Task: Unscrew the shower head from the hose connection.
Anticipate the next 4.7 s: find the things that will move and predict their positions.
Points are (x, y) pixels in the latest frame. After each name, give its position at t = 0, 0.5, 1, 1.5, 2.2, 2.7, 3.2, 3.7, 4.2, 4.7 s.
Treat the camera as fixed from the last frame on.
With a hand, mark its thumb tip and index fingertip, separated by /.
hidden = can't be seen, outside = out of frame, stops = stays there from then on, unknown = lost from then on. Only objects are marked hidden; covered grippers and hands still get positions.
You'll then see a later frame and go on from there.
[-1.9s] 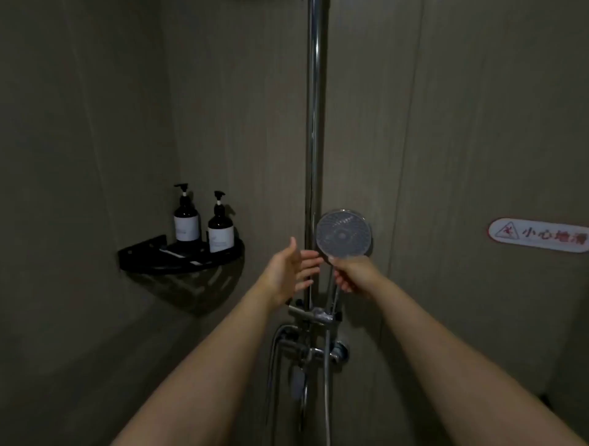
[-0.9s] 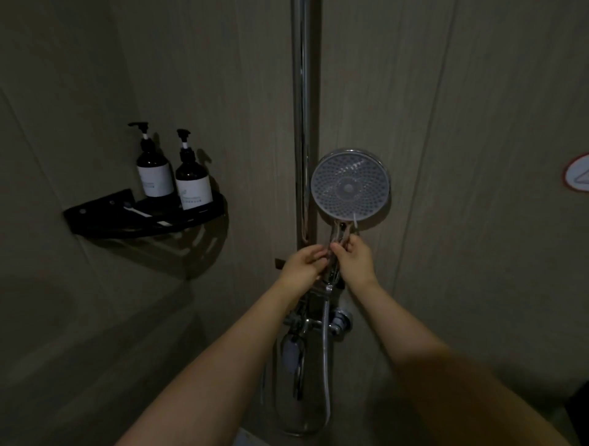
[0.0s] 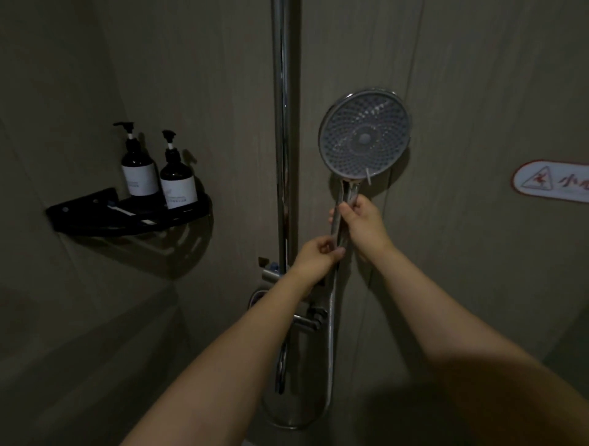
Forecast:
round chrome shower head: (362, 149) (266, 116) (92, 141) (52, 158) (82, 150) (83, 153) (65, 159) (76, 162) (81, 157) (58, 152)
flexible metal shower hose: (329, 386) (287, 434) outside outside (238, 438) outside (224, 442) outside outside outside
left hand: (342, 250)/(344, 243) (269, 213)/(278, 205) (143, 241)/(138, 241) (133, 237)/(141, 231) (154, 222)/(155, 220) (156, 225)/(157, 222) (143, 230)/(136, 227) (150, 230)/(145, 230) (149, 231)/(146, 230) (140, 225)/(142, 221)
right hand: (340, 204)/(339, 205) (260, 192)/(256, 196) (161, 292)/(137, 296) (167, 285)/(149, 299) (180, 288)/(174, 297) (174, 284)/(170, 292) (164, 297)/(158, 296) (163, 296)/(159, 297) (159, 295)/(153, 297) (161, 293)/(156, 292)

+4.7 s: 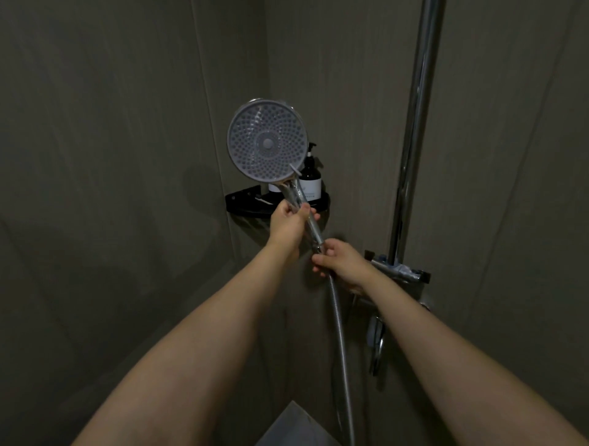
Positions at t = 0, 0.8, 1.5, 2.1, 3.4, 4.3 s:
round chrome shower head: (271, 155) (281, 159) (285, 162) (284, 162) (282, 162) (291, 164)
left hand: (307, 205)/(309, 203) (311, 209)/(312, 206) (313, 212)/(315, 207) (312, 210)/(313, 206) (314, 211)/(316, 210) (321, 215)/(323, 212)
right hand: (312, 256)/(312, 253) (314, 257)/(312, 255) (310, 259)/(311, 255) (315, 255)/(309, 255) (314, 256)/(316, 259) (321, 264)/(318, 260)

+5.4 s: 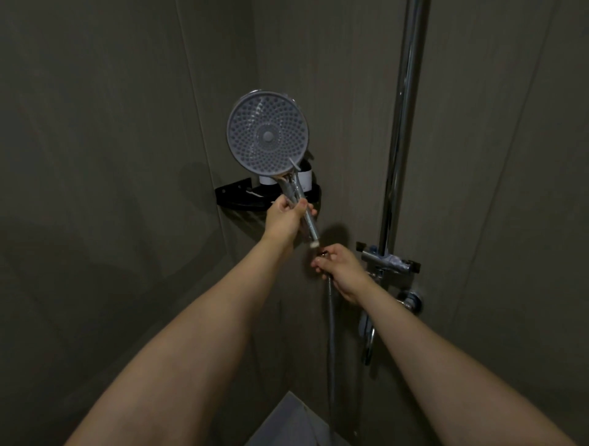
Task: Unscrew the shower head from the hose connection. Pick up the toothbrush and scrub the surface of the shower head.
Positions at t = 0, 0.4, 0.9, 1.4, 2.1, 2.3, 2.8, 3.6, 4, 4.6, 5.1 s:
round chrome shower head: (271, 149) (275, 156) (296, 162) (283, 169) (335, 185) (354, 187) (349, 196) (344, 195) (346, 199) (337, 201) (336, 202)
flexible metal shower hose: (332, 377) (336, 379) (354, 380) (337, 376) (382, 377) (407, 376) (410, 364) (402, 359) (398, 360) (395, 360) (395, 357)
left hand: (304, 199)/(306, 199) (304, 207)/(307, 205) (307, 216)/(307, 215) (302, 220)/(304, 218) (348, 234)/(349, 234) (362, 236)/(362, 237) (359, 242)/(359, 243) (353, 241)/(354, 242) (354, 244)/(355, 244) (344, 246)/(347, 246) (344, 248)/(347, 247)
right hand: (313, 262)/(317, 254) (322, 251)/(316, 241) (327, 248)/(322, 246) (325, 261)/(324, 249) (386, 277)/(385, 263) (410, 273)/(414, 258) (410, 256)/(413, 247) (402, 254)/(405, 249) (405, 256)/(409, 254) (401, 260)/(408, 264) (408, 234)/(409, 242)

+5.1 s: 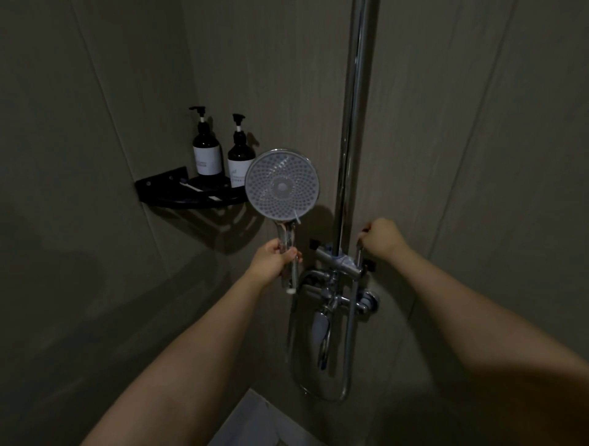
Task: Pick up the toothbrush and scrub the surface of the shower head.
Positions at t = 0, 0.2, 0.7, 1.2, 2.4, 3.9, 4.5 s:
round chrome shower head: (283, 198) (287, 198) (303, 202) (304, 214) (231, 172) (73, 155) (160, 210)
flexible metal shower hose: (346, 388) (346, 392) (347, 378) (346, 384) (323, 442) stops
white toothbrush: (200, 190) (200, 190) (200, 190) (200, 190) (200, 190) (163, 141) (179, 191)
left hand: (293, 251)/(296, 251) (300, 250)/(300, 250) (320, 249)/(322, 244) (324, 260)/(327, 253) (249, 228)/(239, 231) (125, 207)/(115, 207) (182, 264)/(173, 263)
right hand: (363, 233)/(364, 240) (359, 252)/(359, 255) (361, 254)/(362, 255) (364, 254)/(365, 255) (297, 215)/(296, 217) (164, 144)/(167, 140) (170, 192)/(194, 216)

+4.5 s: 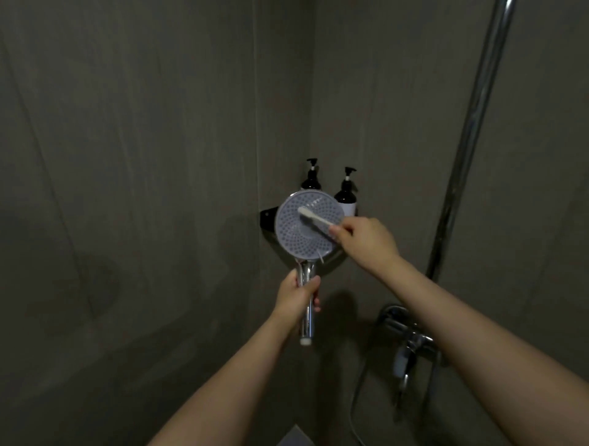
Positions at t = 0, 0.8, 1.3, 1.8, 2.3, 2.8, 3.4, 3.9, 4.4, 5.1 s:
round chrome shower head: (308, 236) (357, 231) (356, 234) (359, 231) (355, 231) (352, 224) (364, 223) (368, 228) (372, 230) (374, 235)
white toothbrush: (329, 224) (376, 219) (396, 215) (367, 236) (361, 239) (383, 239) (387, 223) (381, 220) (402, 217) (379, 240)
left hand: (318, 279)/(315, 278) (357, 277)/(355, 275) (358, 281)/(355, 279) (357, 279)/(357, 277) (355, 279)/(353, 278) (359, 273)/(357, 271) (369, 276)/(366, 274) (367, 278)/(364, 276) (371, 281)/(368, 280) (375, 286)/(372, 285)
right hand: (329, 225)/(342, 244) (377, 218)/(382, 235) (401, 214)/(401, 235) (372, 231)/(378, 245) (368, 231)/(374, 244) (393, 230)/(394, 242) (398, 218)/(402, 232) (389, 214)/(394, 225) (407, 217)/(413, 231) (389, 235)/(397, 248)

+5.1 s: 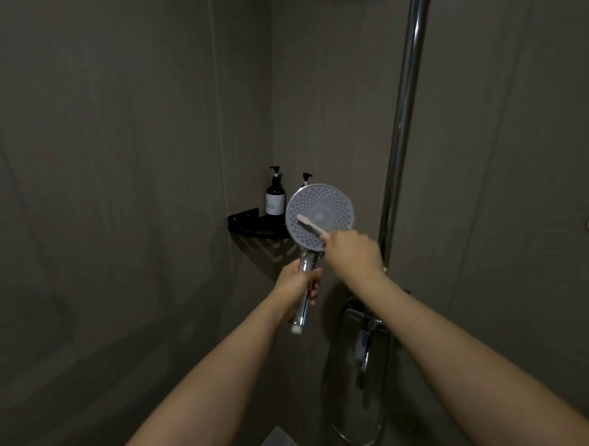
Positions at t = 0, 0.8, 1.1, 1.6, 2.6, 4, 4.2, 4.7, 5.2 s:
round chrome shower head: (318, 229) (318, 238) (325, 242) (322, 266) (316, 293) (314, 293) (311, 294) (310, 295) (321, 294)
white toothbrush: (323, 234) (350, 237) (347, 241) (390, 300) (374, 319) (371, 304) (368, 310) (370, 317) (386, 332)
left hand: (320, 272)/(316, 271) (318, 281)/(314, 280) (323, 283)/(320, 280) (323, 305)/(320, 302) (322, 328)/(319, 326) (319, 328)/(315, 327) (316, 329)/(312, 328) (315, 330)/(311, 329) (327, 328)/(324, 329)
right hand: (328, 228)/(337, 239) (353, 233)/(359, 247) (348, 236)/(353, 248) (377, 289)/(375, 304) (364, 302)/(361, 309) (365, 308)/(371, 316) (364, 309)/(372, 318) (365, 315)/(370, 315) (379, 332)/(376, 340)

